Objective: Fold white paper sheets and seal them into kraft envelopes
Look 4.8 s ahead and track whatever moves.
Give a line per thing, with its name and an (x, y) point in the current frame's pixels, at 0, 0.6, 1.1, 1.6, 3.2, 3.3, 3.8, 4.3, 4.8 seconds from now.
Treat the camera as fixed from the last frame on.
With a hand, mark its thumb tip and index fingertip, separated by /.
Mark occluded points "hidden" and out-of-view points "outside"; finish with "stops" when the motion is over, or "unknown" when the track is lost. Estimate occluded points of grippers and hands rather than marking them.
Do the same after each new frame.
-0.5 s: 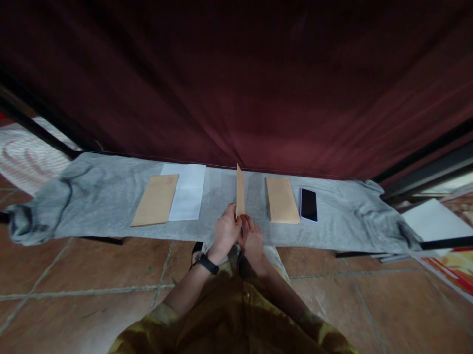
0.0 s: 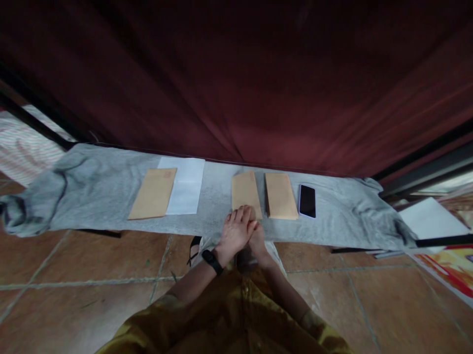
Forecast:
kraft envelope: (246, 196) (244, 193) (240, 196) (265, 192) (280, 193) stops
left hand: (253, 222)/(250, 209) (239, 218)/(228, 201) (242, 222)/(237, 213) (264, 217)/(261, 211) (276, 212)/(270, 199) (276, 215)/(272, 201) (274, 215)/(274, 207) stops

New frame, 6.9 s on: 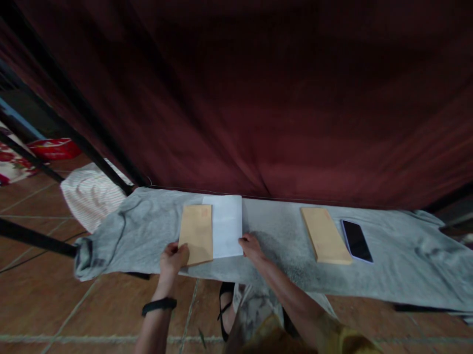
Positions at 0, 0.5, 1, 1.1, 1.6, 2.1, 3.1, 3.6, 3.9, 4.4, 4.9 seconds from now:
white paper sheet: (223, 225) (270, 248) (271, 250) (271, 250) (272, 251) (279, 239) (282, 249) (275, 248) (275, 254) (274, 248) (271, 248)
right hand: (239, 241)/(239, 245) (300, 269)/(298, 270) (301, 263)/(299, 263) (297, 253)/(296, 253) (293, 242)/(291, 243) (312, 238)/(312, 242) (313, 241)/(309, 239) unknown

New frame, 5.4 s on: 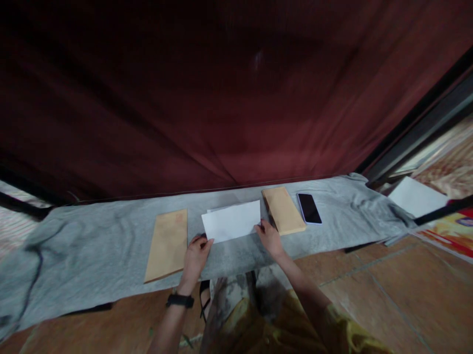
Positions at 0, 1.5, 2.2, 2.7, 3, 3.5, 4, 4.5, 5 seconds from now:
left hand: (212, 240)/(211, 246) (225, 239)/(224, 229) (233, 251)/(233, 234) (225, 256)/(216, 240) (224, 247)/(219, 233) (229, 226)/(228, 215) (222, 228)/(214, 218) (214, 236)/(207, 229) (227, 233)/(222, 233)
right hand: (257, 227)/(258, 225) (256, 226)/(257, 218) (231, 245)/(231, 230) (248, 247)/(251, 229) (247, 241)/(249, 227) (230, 223)/(229, 214) (239, 222)/(241, 210) (241, 235)/(241, 222) (237, 240)/(235, 226)

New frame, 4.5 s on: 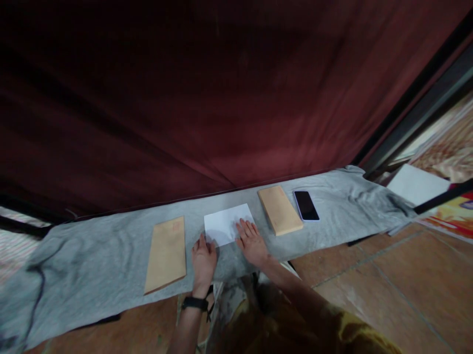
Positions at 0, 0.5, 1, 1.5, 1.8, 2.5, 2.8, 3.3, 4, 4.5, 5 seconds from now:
left hand: (211, 243)/(205, 235) (222, 239)/(219, 239) (206, 235)/(206, 232) (215, 240)/(212, 238) (214, 224)/(215, 219) (219, 222)/(222, 217) (237, 240)/(241, 234) (234, 233)/(236, 226) (233, 236)/(236, 228) (235, 244)/(238, 234) (233, 225)/(234, 218)
right hand: (238, 239)/(238, 226) (234, 245)/(232, 231) (243, 222)/(239, 224) (242, 234)/(242, 228) (242, 238)/(243, 236) (241, 256)/(235, 249) (242, 259)/(235, 250) (242, 259)/(234, 250) (240, 257)/(237, 245) stops

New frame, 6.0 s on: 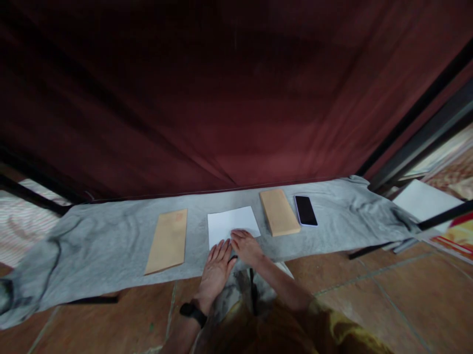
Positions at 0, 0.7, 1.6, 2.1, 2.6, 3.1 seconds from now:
left hand: (235, 260)/(234, 246) (240, 255)/(238, 241) (240, 255)/(239, 243) (238, 254)/(240, 243) (237, 256)/(241, 240) (237, 244)/(238, 234)
right hand: (233, 241)/(229, 237) (232, 220)/(228, 214) (235, 233)/(230, 228) (231, 220)/(228, 215) (230, 218)/(229, 211) (230, 219)/(229, 211)

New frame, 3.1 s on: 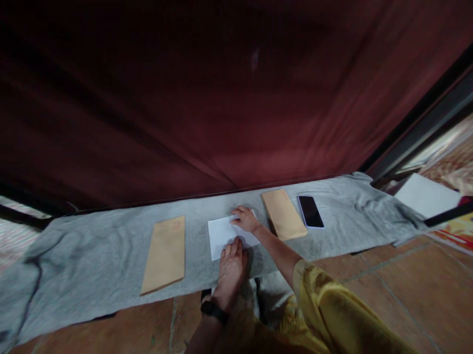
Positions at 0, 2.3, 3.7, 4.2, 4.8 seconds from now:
left hand: (241, 252)/(241, 241) (230, 217)/(229, 218) (217, 254)/(211, 242) stops

